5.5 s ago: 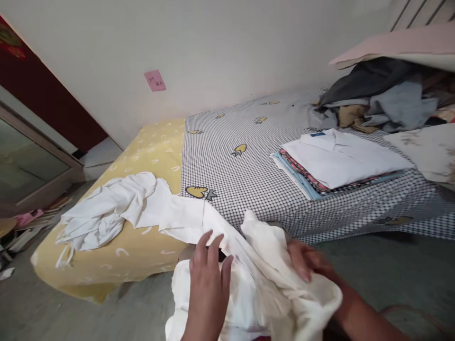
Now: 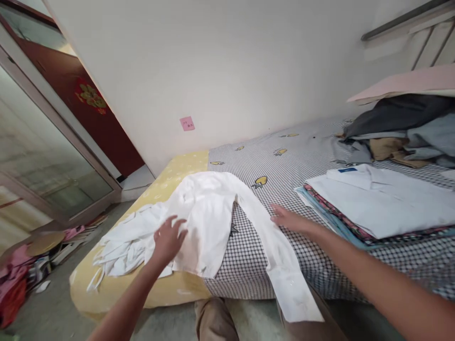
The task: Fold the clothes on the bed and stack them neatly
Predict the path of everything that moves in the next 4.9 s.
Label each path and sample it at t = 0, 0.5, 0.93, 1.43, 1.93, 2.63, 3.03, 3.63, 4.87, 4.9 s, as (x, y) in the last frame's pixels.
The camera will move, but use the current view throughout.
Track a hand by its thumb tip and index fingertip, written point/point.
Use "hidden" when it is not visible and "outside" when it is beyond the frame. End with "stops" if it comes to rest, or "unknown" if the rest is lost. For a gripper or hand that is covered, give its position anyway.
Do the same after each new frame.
white long-sleeved shirt: (206, 218) (203, 225) (228, 243) (243, 248) (246, 244) (244, 234) (241, 227) (241, 227) (255, 214) (255, 213)
left hand: (184, 230)/(186, 222) (209, 265)/(216, 260) (295, 276)/(304, 278) (200, 291)/(203, 293) (186, 290)/(188, 296) (213, 227)/(210, 218) (213, 217)/(208, 209) (212, 214)/(207, 208) (221, 201)/(221, 195) (221, 201)/(221, 195)
right hand: (270, 215)/(268, 201) (276, 236)/(269, 231) (303, 175)/(299, 175) (286, 228)/(283, 224) (285, 220)/(288, 221) (284, 201)/(286, 207) (284, 194)/(282, 195) (261, 185)/(269, 176) (286, 168)/(300, 163) (286, 167)/(300, 159)

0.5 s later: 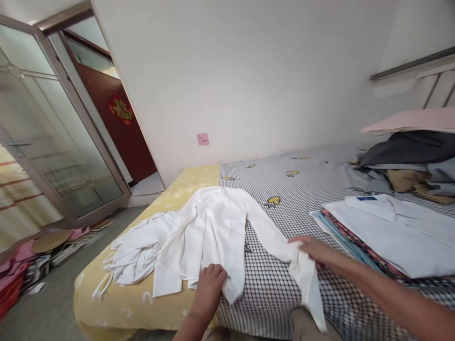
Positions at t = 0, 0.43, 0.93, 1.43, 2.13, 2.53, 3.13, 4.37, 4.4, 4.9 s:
white long-sleeved shirt: (215, 237) (242, 259) (256, 267) (259, 263) (256, 252) (253, 244) (253, 244) (268, 232) (268, 230) (260, 243)
left hand: (219, 281)/(226, 277) (315, 306)/(326, 309) (208, 310)/(211, 313) (193, 307)/(193, 315) (224, 241)/(221, 231) (224, 230)/(218, 222) (223, 227)/(218, 220) (232, 214)/(232, 208) (232, 214)/(232, 208) (229, 214)/(227, 207)
right hand: (293, 258)/(284, 251) (322, 197)/(316, 196) (303, 250)/(299, 246) (301, 242)/(303, 243) (300, 221)/(301, 228) (298, 214)/(296, 215) (274, 202)/(282, 194) (301, 188)/(315, 184) (301, 187)/(315, 180) (272, 209)/(271, 204)

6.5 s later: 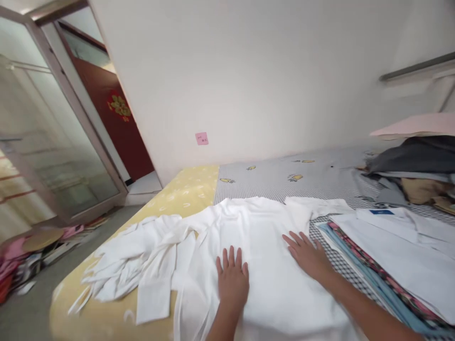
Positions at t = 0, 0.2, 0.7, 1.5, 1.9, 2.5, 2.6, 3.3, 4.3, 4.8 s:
white long-sleeved shirt: (263, 265) (263, 265) (263, 265) (263, 272) (265, 272) (264, 274) (266, 273) hidden (262, 278) (253, 265)
left hand: (244, 264)/(241, 250) (242, 293)/(238, 271) outside outside outside outside outside unknown
right hand: (293, 247)/(284, 237) (304, 260)/(295, 248) (308, 264)/(300, 249) (305, 261)/(301, 248) (305, 259)/(302, 249) (305, 258)/(302, 249) (305, 258)/(302, 249) (376, 305)/(364, 295) (370, 324)/(362, 301) (256, 275)/(248, 259)

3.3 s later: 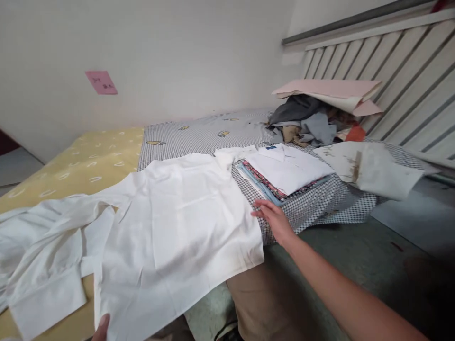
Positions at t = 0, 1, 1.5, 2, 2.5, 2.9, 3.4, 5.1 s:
white long-sleeved shirt: hidden (194, 223) (185, 217) (187, 215) (188, 217) (192, 213) (196, 216) (209, 216)
right hand: (259, 204)/(255, 202) (256, 216)/(254, 206) (188, 223)/(181, 214) (186, 222)/(179, 213) (184, 218)/(177, 212) (185, 214)/(177, 210) unknown

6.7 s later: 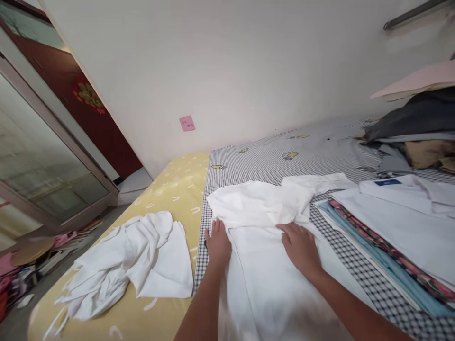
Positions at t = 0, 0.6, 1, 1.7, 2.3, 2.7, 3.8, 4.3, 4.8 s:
white long-sleeved shirt: (270, 248) (260, 241) (263, 242) (267, 242) (266, 238) (270, 238) (268, 240) (264, 242) (268, 236)
right hand: (285, 232)/(276, 227) (246, 205)/(248, 204) (262, 199)/(263, 203) (302, 183)/(297, 182) (288, 184)/(289, 185) (323, 155)/(326, 160) (253, 227)/(246, 220) (281, 211)/(275, 210) (284, 209)/(276, 208)

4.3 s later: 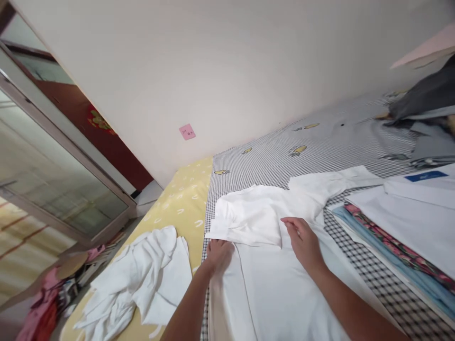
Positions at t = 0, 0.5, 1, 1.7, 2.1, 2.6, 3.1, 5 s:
white long-sleeved shirt: (270, 260) (275, 252) (273, 255) (271, 255) (278, 287) (278, 287) (278, 285) (269, 261)
right hand: (288, 222)/(281, 221) (290, 220)/(282, 219) (289, 221)/(281, 222) (285, 225)/(276, 225) (281, 228)/(277, 223) outside outside (250, 183)/(254, 168)

